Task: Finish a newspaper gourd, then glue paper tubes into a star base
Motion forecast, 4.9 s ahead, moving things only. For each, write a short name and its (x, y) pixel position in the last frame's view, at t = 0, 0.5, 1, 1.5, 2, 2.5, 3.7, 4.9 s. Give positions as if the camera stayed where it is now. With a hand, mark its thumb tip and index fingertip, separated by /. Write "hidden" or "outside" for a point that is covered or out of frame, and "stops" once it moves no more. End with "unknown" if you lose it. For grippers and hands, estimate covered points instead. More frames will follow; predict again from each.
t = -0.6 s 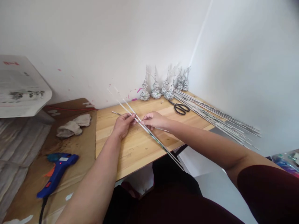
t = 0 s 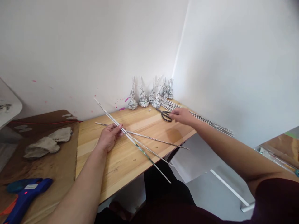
right hand: (169, 116)/(170, 117) (183, 112)/(184, 112) (186, 108)/(184, 108) (181, 110)/(182, 111) (185, 108)/(184, 108) (182, 105)/(184, 106) (183, 108)/(184, 110) (180, 111)/(182, 112)

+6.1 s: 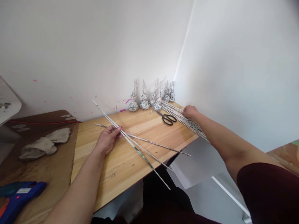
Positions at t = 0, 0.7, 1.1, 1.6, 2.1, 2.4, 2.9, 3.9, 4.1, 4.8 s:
small bunch of newspaper tubes: hidden hidden hidden hidden hidden (189, 111) (188, 110) (195, 105) (197, 97) (146, 127)
right hand: (181, 114)/(183, 114) (180, 114)/(182, 115) (181, 111)/(183, 112) (179, 113)/(181, 115) (179, 112)/(181, 112) (181, 111)/(181, 111) (178, 110)/(181, 110) (189, 97)/(188, 101) (192, 92)/(190, 97) (138, 122)/(137, 127)

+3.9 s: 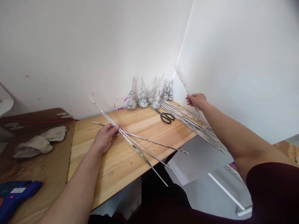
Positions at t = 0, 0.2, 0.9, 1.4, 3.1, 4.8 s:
speckled newspaper tube: (142, 138) (140, 138) (144, 140) (143, 148) (136, 134) (136, 134)
small bunch of newspaper tubes: (193, 103) (195, 95) (144, 125) (138, 137) hidden hidden
right hand: (187, 95)/(186, 99) (191, 90)/(189, 95) (136, 120)/(135, 125) (124, 128)/(123, 132) unknown

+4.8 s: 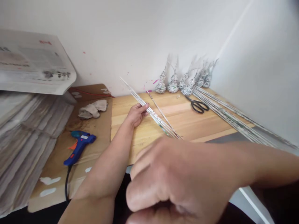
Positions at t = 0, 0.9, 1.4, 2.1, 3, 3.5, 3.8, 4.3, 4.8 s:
bundle of rolled newspaper tubes: (155, 116) (158, 123) (156, 118) (157, 119) (156, 118) (156, 118) (156, 119) (155, 120) (154, 122)
speckled newspaper tube: (164, 118) (177, 127) (208, 114) (229, 107) hidden hidden hidden hidden hidden

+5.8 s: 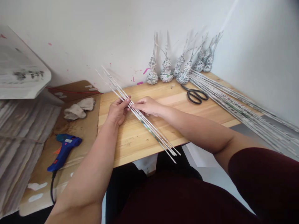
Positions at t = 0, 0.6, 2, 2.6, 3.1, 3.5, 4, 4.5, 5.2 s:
bundle of rolled newspaper tubes: (141, 116) (143, 119) (143, 118) (144, 120) (141, 116) (143, 117) stops

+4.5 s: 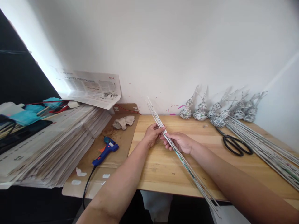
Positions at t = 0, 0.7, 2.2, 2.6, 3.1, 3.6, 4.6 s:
bundle of rolled newspaper tubes: (176, 150) (174, 149) (177, 145) (183, 148) (192, 140) (181, 143) (181, 142)
left hand: (167, 128)/(164, 126) (168, 129)/(166, 127) (168, 131)/(166, 128) (165, 129)/(163, 126) (158, 121)/(155, 120) (169, 130)/(166, 129) (160, 121)/(161, 125)
right hand: (165, 135)/(162, 139) (165, 136)/(163, 139) (165, 134)/(168, 134) (167, 130)/(170, 131) (177, 125)/(178, 130) unknown

